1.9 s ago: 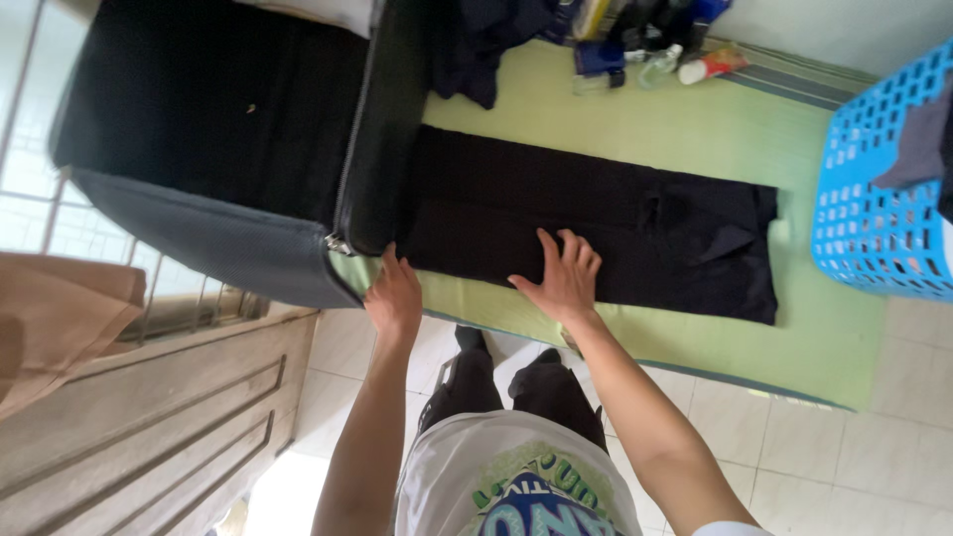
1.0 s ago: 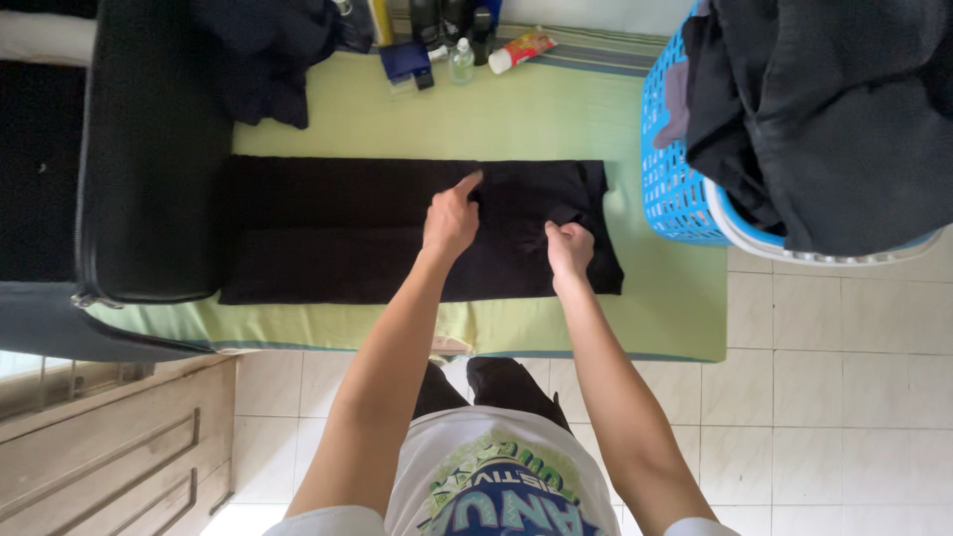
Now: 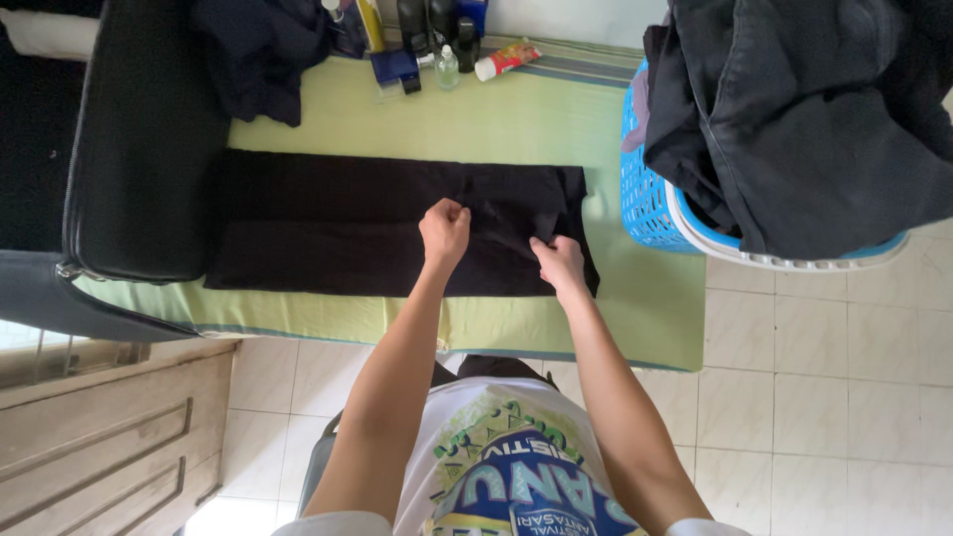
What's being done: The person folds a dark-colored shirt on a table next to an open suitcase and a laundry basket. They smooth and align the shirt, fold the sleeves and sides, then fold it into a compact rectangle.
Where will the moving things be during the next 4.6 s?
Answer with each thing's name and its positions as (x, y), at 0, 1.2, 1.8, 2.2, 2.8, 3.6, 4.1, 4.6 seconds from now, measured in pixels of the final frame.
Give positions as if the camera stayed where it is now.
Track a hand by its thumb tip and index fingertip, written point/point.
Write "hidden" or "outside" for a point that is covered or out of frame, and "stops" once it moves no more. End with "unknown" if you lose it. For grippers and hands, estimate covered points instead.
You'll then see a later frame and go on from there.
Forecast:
left hand: (465, 207)/(460, 212) (454, 228)/(451, 231) (457, 239)/(446, 235) (460, 245)/(448, 242) (495, 266)/(489, 239) (492, 271)/(484, 229) (377, 246)/(356, 212) (285, 242)/(257, 224)
right hand: (536, 239)/(544, 252) (566, 210)/(572, 215) (550, 234)/(559, 211) (564, 242)/(574, 216) (567, 211)/(574, 194) (532, 238)/(552, 203) (415, 229)/(420, 195) (330, 243)/(332, 210)

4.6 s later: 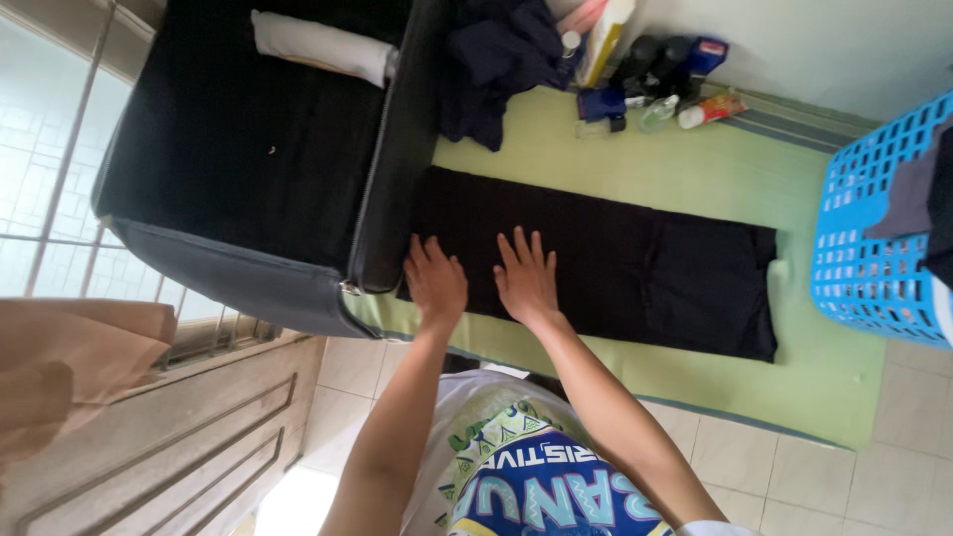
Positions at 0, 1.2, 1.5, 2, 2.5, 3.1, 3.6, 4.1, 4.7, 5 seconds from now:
black shirt: (593, 265) (588, 262) (588, 262) (591, 266) (609, 275) (656, 289) (677, 285) (689, 284) stops
left hand: (454, 259)/(431, 237) (444, 250)/(427, 232) (448, 253)/(431, 235) (449, 247)/(429, 228) (487, 242)/(475, 229) (576, 271)/(568, 218) (643, 287)/(626, 235) (675, 311)/(664, 260) (670, 347)/(668, 285) (635, 353)/(642, 310)
right hand: (498, 268)/(504, 234) (494, 278)/(499, 237) (494, 276)/(499, 238) (493, 280)/(497, 238) (500, 241)/(495, 231) (580, 252)/(583, 232) (687, 270)/(685, 255) (744, 288)/(745, 270) (747, 305)/(781, 282) (759, 322)/(783, 315)

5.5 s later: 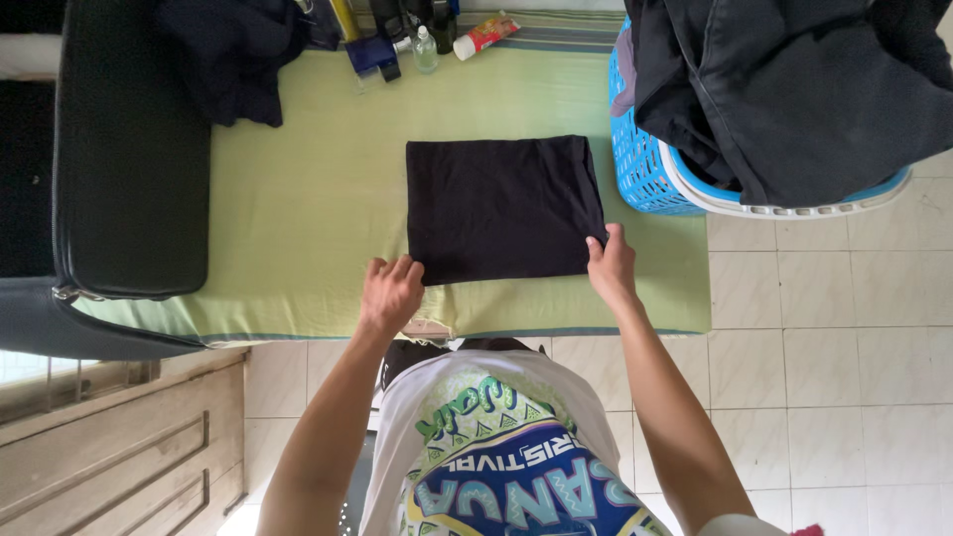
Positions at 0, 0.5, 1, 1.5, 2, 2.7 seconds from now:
left hand: (414, 278)/(416, 274) (474, 238)/(469, 222) (481, 225)/(475, 183) (473, 191)/(459, 149) (444, 164)/(412, 127) (414, 194)/(399, 196)
right hand: (591, 236)/(607, 225) (498, 233)/(496, 201) (537, 177)/(554, 141) (491, 196)/(493, 157) (528, 165)/(539, 133) (530, 162)/(533, 139)

